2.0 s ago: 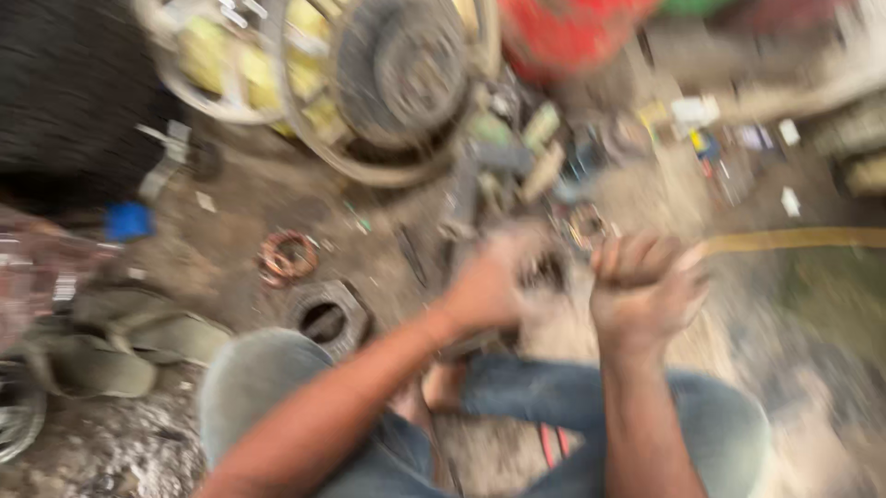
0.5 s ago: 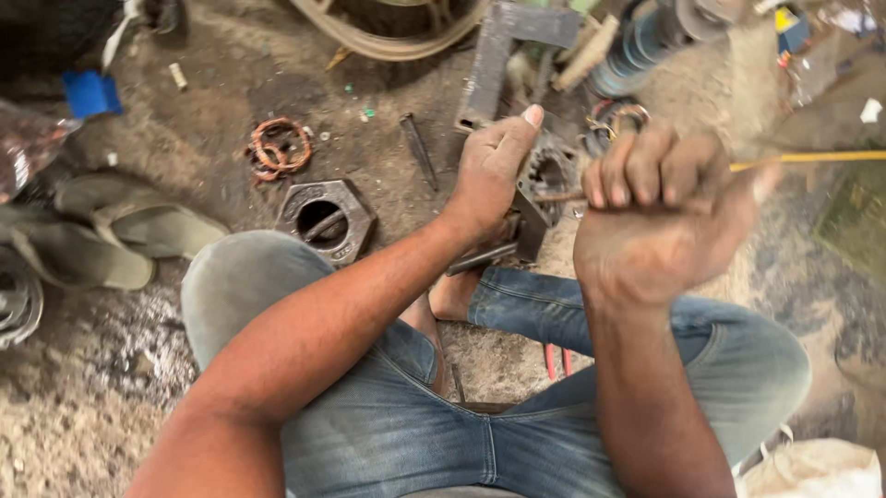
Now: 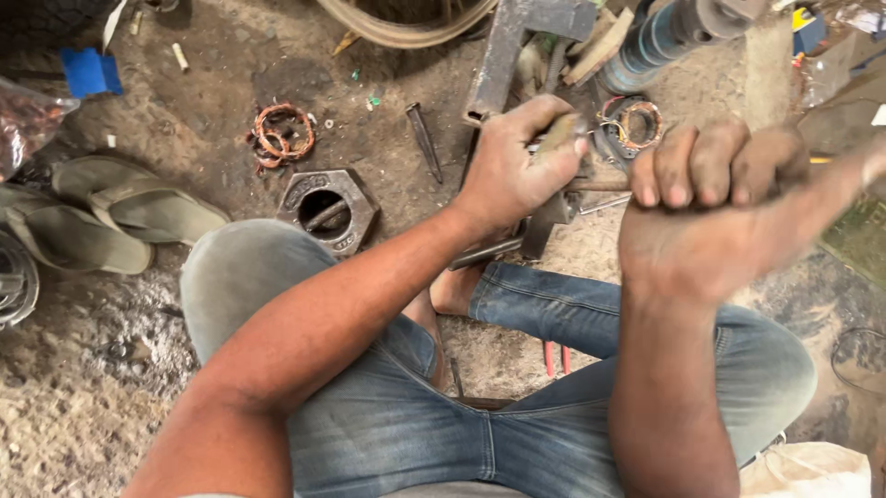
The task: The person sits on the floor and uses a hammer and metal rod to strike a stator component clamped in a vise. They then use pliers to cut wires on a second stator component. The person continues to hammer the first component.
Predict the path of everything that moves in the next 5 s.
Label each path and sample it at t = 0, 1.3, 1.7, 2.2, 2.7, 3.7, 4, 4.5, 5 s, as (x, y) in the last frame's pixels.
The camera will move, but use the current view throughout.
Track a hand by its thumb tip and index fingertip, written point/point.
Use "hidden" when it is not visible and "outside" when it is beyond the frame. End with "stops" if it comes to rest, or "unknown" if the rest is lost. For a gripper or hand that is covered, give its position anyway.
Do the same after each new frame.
slotted steel stator core: (559, 138) (495, 126) (595, 168) (541, 164) (535, 183) (561, 177) stops
thin metal rod: (604, 184) hidden hidden hidden hidden hidden (546, 124) hidden hidden
steel-handled hammer: (487, 252) (487, 252) (487, 252) (487, 252) (487, 252) (487, 252) (487, 252) (493, 252) (553, 250)
left hand: (589, 148)/(577, 114) (471, 72)/(469, 100) (581, 144)/(571, 107) (507, 191)/(518, 131) (509, 207)/(497, 156) (548, 150)/(544, 141) (547, 172)/(542, 156) (535, 185)/(533, 173) (525, 189)/(537, 186)

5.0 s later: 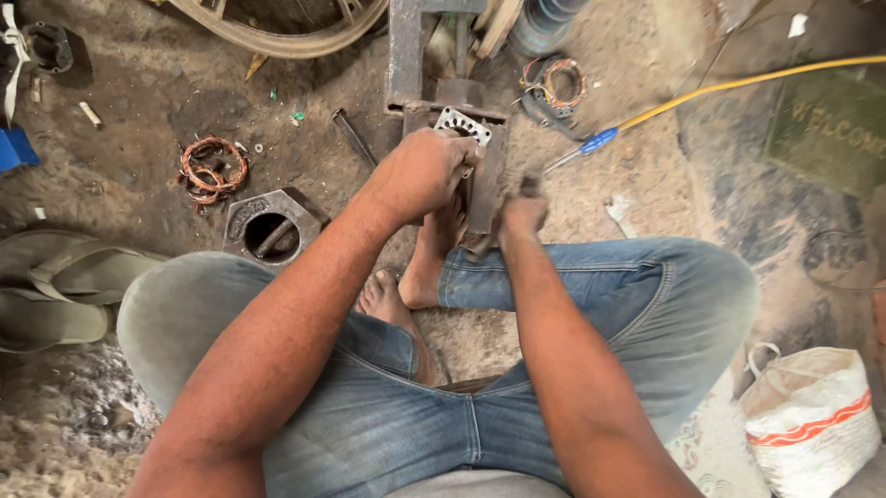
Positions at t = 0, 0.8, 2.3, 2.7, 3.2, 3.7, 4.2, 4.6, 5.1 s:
steel-handled hammer: (501, 221) (530, 339) (531, 261) (533, 257) (532, 228) (554, 233) (498, 218) (499, 218) (510, 224)
left hand: (461, 168)/(471, 163) (457, 161)/(472, 149) (469, 138)/(471, 127) (477, 154)/(484, 146) (475, 156)/(482, 145) (477, 152)/(484, 139) (505, 135)/(477, 129) (506, 147)/(479, 141) (479, 95)/(450, 109)
right hand: (508, 174)/(523, 171) (535, 244)/(557, 237) (529, 221)/(544, 227) (528, 224)/(545, 228) (506, 213)/(538, 214) (540, 206)/(570, 216) (484, 191)/(498, 187) (474, 187)/(491, 192) (501, 194)/(515, 189)

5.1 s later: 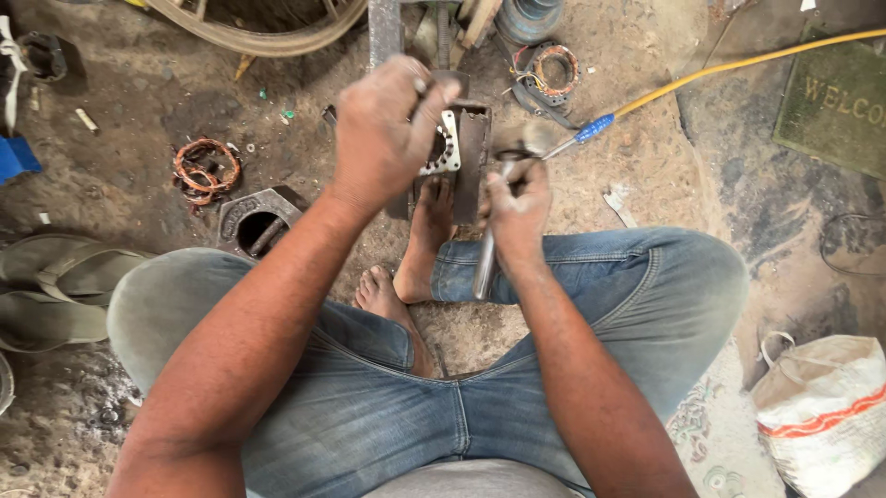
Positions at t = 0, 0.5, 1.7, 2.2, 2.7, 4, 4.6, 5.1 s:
slotted steel stator core: (439, 142) (387, 136) (414, 232) (417, 224) (428, 229) (422, 205) (427, 229) (426, 206)
thin metal rod: (419, 87) hidden (396, 163) (400, 160) (402, 157) (397, 120) (400, 84) (422, 132)
steel-handled hammer: (498, 214) (480, 227) (497, 236) stops
cut copper winding ring: hidden hidden (435, 265) (424, 261) (431, 265) (431, 242) (443, 267) (423, 238)
left hand: (453, 84)/(425, 100) (369, 0)/(387, 47) (354, 18)/(364, 56) (358, 28)/(370, 55) (385, 43)/(390, 62) (386, 47)/(398, 65) (384, 27)/(418, 44) outside/(338, 24)
right hand: (490, 184)/(504, 179) (486, 199)/(490, 202) (445, 214)/(414, 205) (411, 224)/(422, 203) (418, 228)/(435, 201) (432, 198)/(426, 196) (493, 227)/(419, 186) (427, 194)/(427, 194)

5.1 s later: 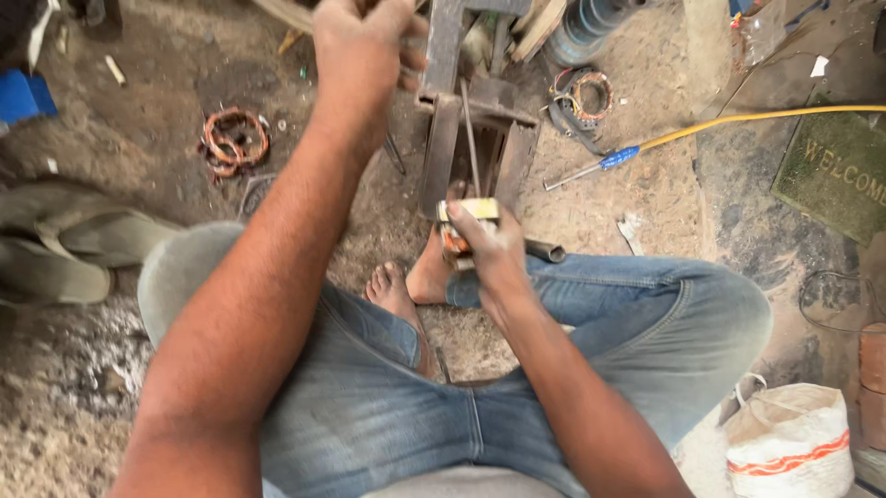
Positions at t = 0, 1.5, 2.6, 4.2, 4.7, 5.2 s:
slotted steel stator core: (468, 212) (454, 222) (438, 220) hidden hidden (333, 110)
thin metal rod: (471, 138) (477, 122) (459, 135) hidden hidden (305, 36)
cut copper winding ring: (455, 242) (443, 253) (437, 259) (411, 230) (396, 214) (345, 255)
left hand: outside/(413, 21) (497, 62)/(507, 84) (470, 73)/(463, 85) unknown
right hand: (468, 200)/(463, 199) (448, 220)/(463, 204) (453, 215)/(442, 212) (447, 199)/(414, 209) (391, 205)/(391, 192) (370, 119)/(353, 129)

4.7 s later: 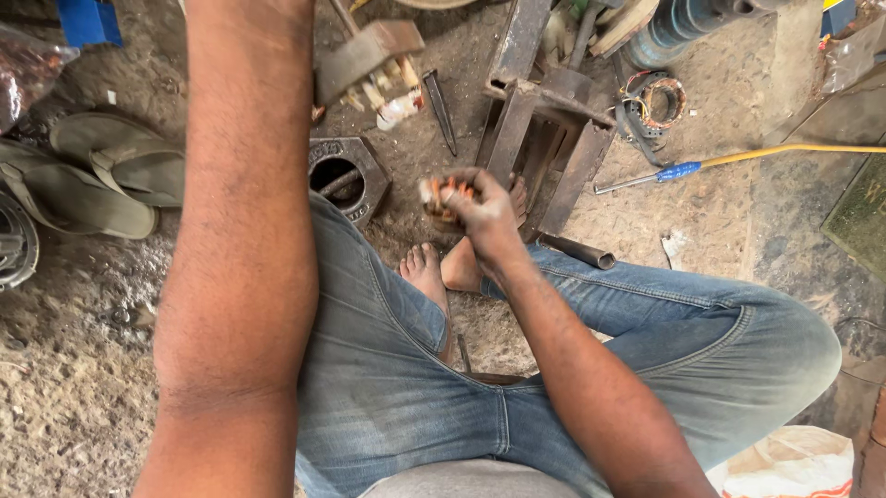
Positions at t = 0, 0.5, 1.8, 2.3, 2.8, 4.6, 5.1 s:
slotted steel stator core: hidden (416, 83) hidden (454, 15) hidden hidden hidden
thin metal rod: hidden outside hidden hidden hidden hidden (284, 88)
steel-handled hammer: (570, 249) (570, 249) (570, 249) (561, 239) (677, 220) (512, 223) (507, 297)
cut copper winding ring: (446, 196) (387, 233) stops
right hand: (447, 188)/(445, 173) (461, 99)/(437, 106) (425, 139)/(433, 116) (577, 244)/(591, 236) (674, 240)/(683, 256) (487, 261)/(500, 272) (481, 321)/(495, 335)

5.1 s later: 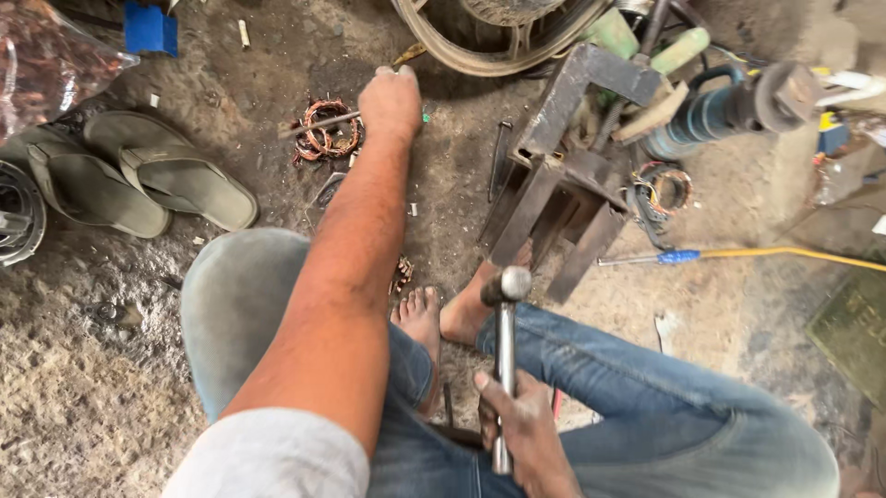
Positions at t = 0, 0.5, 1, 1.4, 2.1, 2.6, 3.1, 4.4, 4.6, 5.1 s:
slotted steel stator core: hidden (402, 99) hidden hidden (269, 23) stops
thin metal rod: (325, 123) (340, 164) (353, 200) (363, 226) (316, 208) (278, 193) (287, 186) (398, 241) (399, 254) (400, 283)
steel-handled hammer: (505, 357) (497, 370) (498, 364) (501, 363) (493, 370) (482, 378) (487, 373) outside outside (557, 316)
cut copper winding ring: (400, 274) (400, 274) (400, 274) (385, 270) (335, 116) stops
right hand: (478, 377)/(488, 393) (471, 387)/(476, 400) (471, 389)/(474, 399) (475, 387)/(477, 397) (472, 389)/(472, 396) (462, 396)/(462, 408) (466, 393)/(467, 405) outside (790, 440)/(815, 442) (585, 345)/(603, 345)

